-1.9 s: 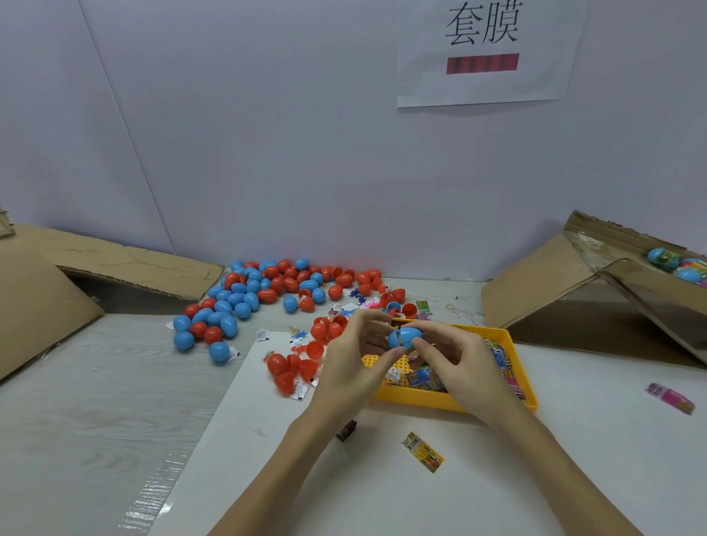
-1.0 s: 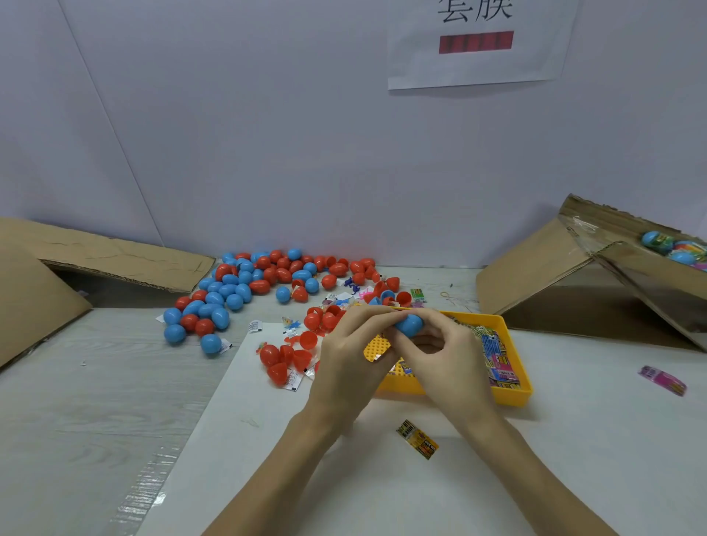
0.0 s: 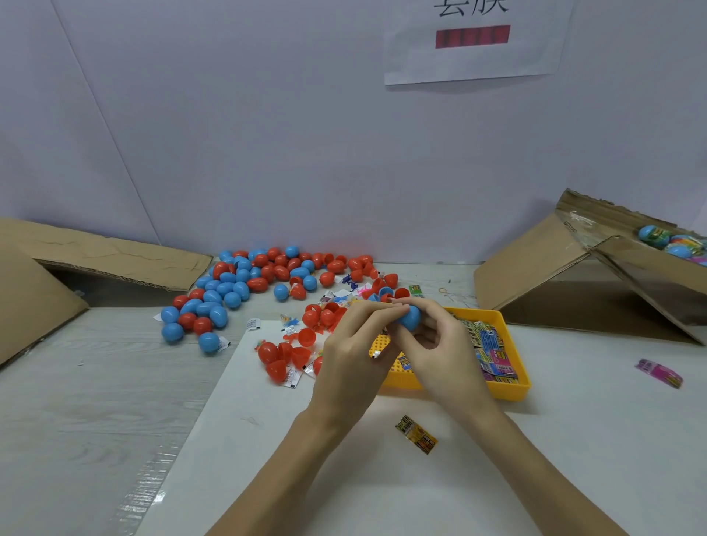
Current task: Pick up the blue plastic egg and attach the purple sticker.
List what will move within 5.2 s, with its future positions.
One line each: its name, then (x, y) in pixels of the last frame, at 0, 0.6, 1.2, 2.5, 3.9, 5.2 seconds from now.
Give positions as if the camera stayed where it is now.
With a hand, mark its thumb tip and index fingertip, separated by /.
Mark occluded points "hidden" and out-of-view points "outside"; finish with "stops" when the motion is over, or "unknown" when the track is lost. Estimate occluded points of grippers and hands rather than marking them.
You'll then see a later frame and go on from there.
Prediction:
blue plastic egg: (408, 317) (405, 319) (399, 328) (360, 312) (378, 323) (386, 325)
left hand: (400, 334)/(397, 305) (399, 338)/(398, 304) (398, 341)/(399, 315) (349, 304)/(363, 308) (384, 323)/(391, 303) (396, 330)/(392, 302)
right hand: (390, 323)/(395, 300) (389, 322)/(394, 302) (387, 327)/(381, 311) (433, 344)/(405, 349) (415, 328)/(416, 303) (415, 317)/(410, 313)

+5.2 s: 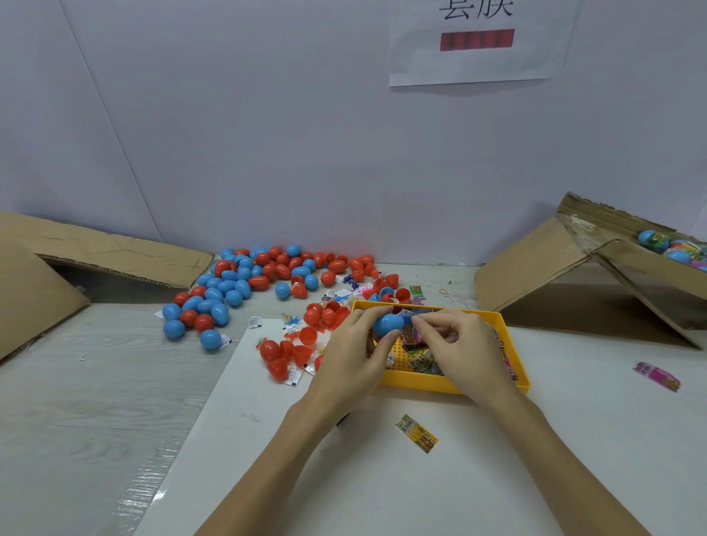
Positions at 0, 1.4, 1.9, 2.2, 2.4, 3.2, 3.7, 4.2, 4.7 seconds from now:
blue plastic egg: (388, 325) (390, 328) (400, 331) (398, 332) (400, 333) (393, 322) (392, 321) (398, 310) (396, 313)
blue printed sleeve sticker: (408, 320) (410, 325) (422, 330) (421, 332) (424, 330) (407, 318) (407, 317) (408, 320) (402, 323)
left hand: (398, 329)/(394, 301) (400, 331)/(394, 305) (407, 334)/(405, 313) (407, 336)/(405, 314) (409, 337)/(407, 314) (397, 326)/(397, 308) (399, 328)/(396, 302) (400, 323)/(395, 286) (389, 312)/(396, 288)
right hand: (417, 317)/(411, 313) (417, 312)/(412, 313) (428, 305)/(420, 330) (428, 307)/(421, 328) (433, 304)/(425, 328) (413, 319)/(409, 303) (411, 316)/(408, 306) (414, 306)/(401, 307) (406, 308)/(388, 315)

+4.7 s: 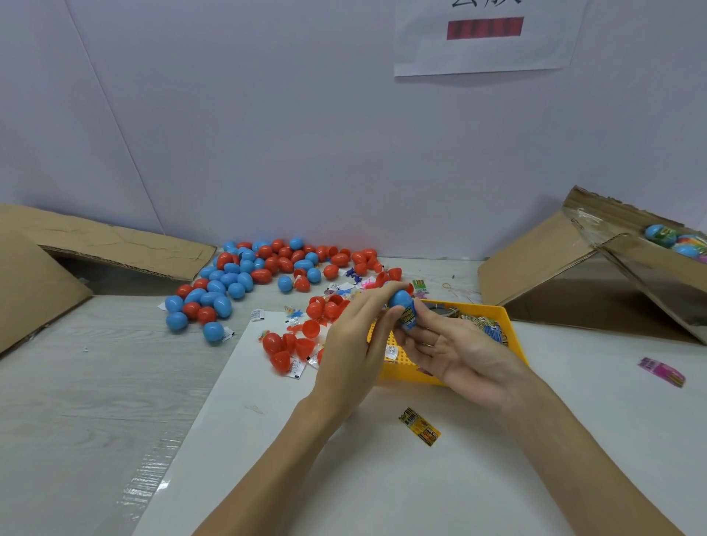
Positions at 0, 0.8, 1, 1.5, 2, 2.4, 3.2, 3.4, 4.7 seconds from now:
blue plastic egg: (402, 305) (401, 312) (402, 320) (407, 312) outside stops
blue printed sleeve sticker: (407, 316) (397, 317) (405, 320) (401, 316) (675, 231) hidden hidden hidden hidden
blue plastic egg: (213, 332) (213, 332) (213, 332) (213, 332) (213, 332) (213, 332) (373, 312) (413, 328) (393, 316)
left hand: (393, 305)/(400, 281) (403, 323)/(404, 290) (405, 331)/(407, 300) (409, 335)/(406, 296) (384, 326)/(376, 304) (334, 294)/(324, 284) (389, 319)/(374, 299) (415, 338)/(413, 307) (398, 325)/(393, 301)
right hand: (410, 301)/(392, 308) (405, 303)/(397, 313) (397, 315)/(400, 312) (399, 314)/(402, 311) (495, 257)/(469, 266) (456, 298)/(438, 299) (436, 306)/(421, 303) (406, 327)/(398, 313) (411, 353)/(412, 342)

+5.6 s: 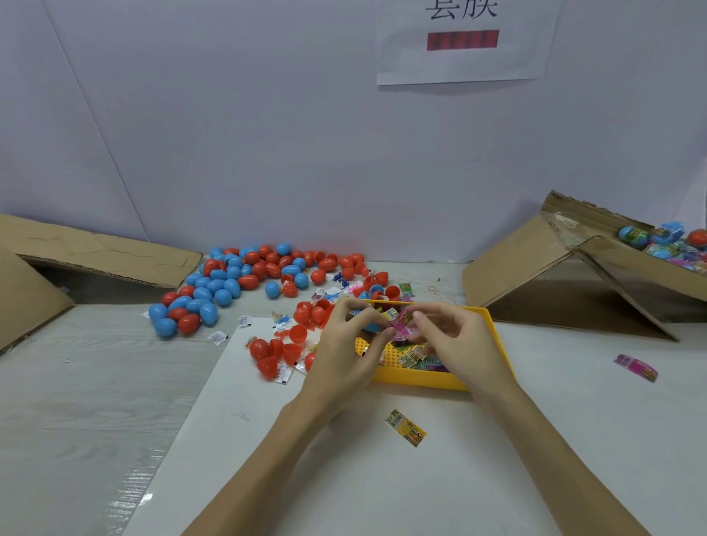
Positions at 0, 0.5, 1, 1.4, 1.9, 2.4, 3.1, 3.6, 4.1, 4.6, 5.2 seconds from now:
blue plastic egg: (373, 324) (366, 323) (383, 323) (387, 326) (388, 319) (384, 316) (386, 305) (380, 310) (381, 316) (384, 313) (391, 316)
purple printed sleeve sticker: (402, 324) (391, 348) (406, 325) (404, 324) (400, 317) (398, 313) (400, 317) (387, 321) (384, 324) (385, 313) (395, 316)
left hand: (392, 329)/(390, 327) (391, 350)/(382, 344) (393, 329)/(386, 306) (397, 334)/(390, 310) (392, 327)/(385, 304) (387, 325)/(384, 302) (385, 317)/(383, 281) (376, 313)/(377, 289) (373, 312)/(377, 297) (369, 306)/(380, 296) (394, 327)/(389, 295)
right hand: (416, 315)/(408, 307) (396, 343)/(387, 338) (411, 315)/(404, 328) (406, 317)/(398, 329) (401, 322)/(400, 305) (398, 319)/(401, 298) (402, 310)/(388, 302) (387, 313)/(373, 311) (386, 316)/(369, 315) (390, 311)/(381, 302) (407, 310)/(396, 308)

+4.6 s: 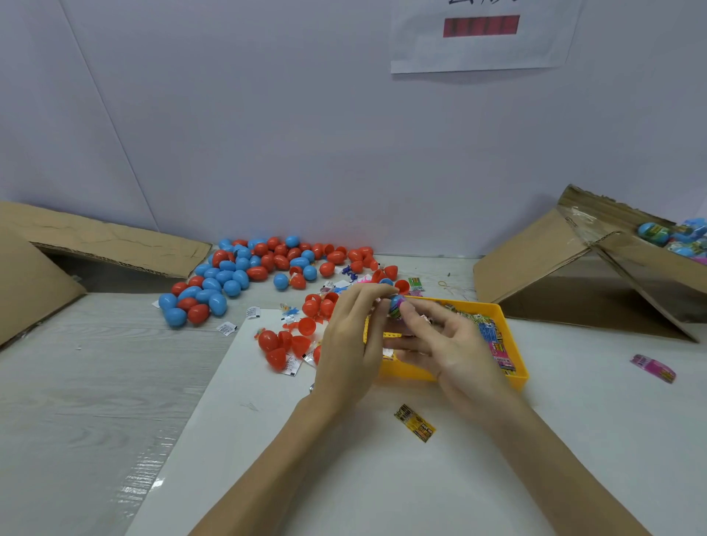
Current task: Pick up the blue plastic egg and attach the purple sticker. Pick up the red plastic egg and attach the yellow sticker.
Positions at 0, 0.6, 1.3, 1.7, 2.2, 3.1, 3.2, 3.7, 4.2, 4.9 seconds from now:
blue plastic egg: (397, 306) (403, 310) (405, 315) (404, 311) (404, 314) (399, 324) (414, 306) hidden hidden hidden
purple printed sleeve sticker: (397, 307) (406, 310) (407, 315) (403, 311) (407, 314) (404, 322) (420, 305) hidden hidden hidden
red plastic egg: (318, 354) (318, 354) (318, 354) (318, 354) (318, 354) (318, 354) (318, 354) (318, 354) (326, 361) (382, 322)
left hand: (381, 300)/(391, 289) (405, 321)/(401, 289) (398, 328)/(401, 296) (396, 318)/(395, 278) (408, 321)/(404, 293) (408, 335)/(409, 298) (394, 318)/(396, 294) (322, 290)/(331, 285) (339, 324)/(327, 342) (370, 297)/(380, 310)
right hand: (402, 305)/(392, 296) (419, 305)/(407, 302) (396, 318)/(402, 303) (407, 314)/(406, 298) (413, 313)/(407, 302) (409, 323)/(405, 316) (428, 309)/(423, 304) (486, 275)/(461, 278) (446, 308)/(427, 312) (375, 340)/(384, 309)

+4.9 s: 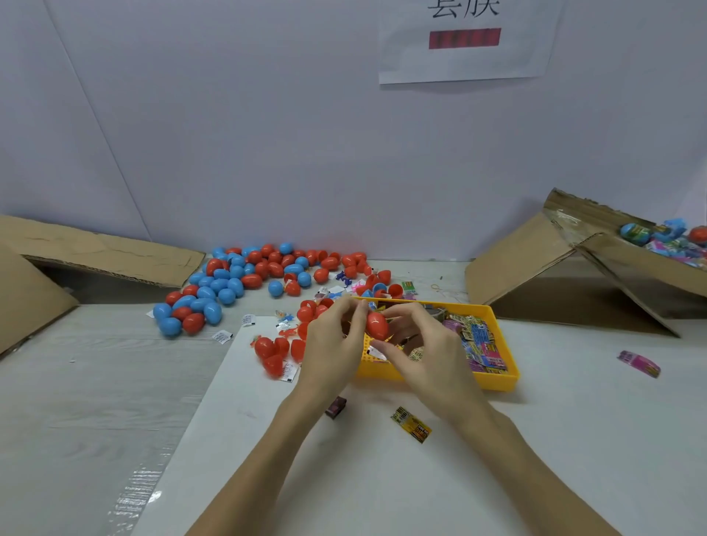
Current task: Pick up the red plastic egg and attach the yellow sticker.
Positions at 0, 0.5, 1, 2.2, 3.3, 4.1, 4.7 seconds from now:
red plastic egg: (377, 326) (390, 318) (392, 322) (370, 315) (373, 319) (397, 326) (413, 332)
left hand: (365, 302)/(374, 314) (395, 327)/(394, 300) (391, 321)/(393, 308) (375, 315)/(375, 304) (380, 318)/(378, 305) (404, 326)/(399, 317) (415, 335)/(415, 319)
right hand: (371, 343)/(379, 313) (401, 316)/(395, 313) (404, 316)/(401, 309) (416, 342)/(413, 350) (411, 337)/(405, 338) (419, 325)/(421, 321) (432, 310)/(426, 293)

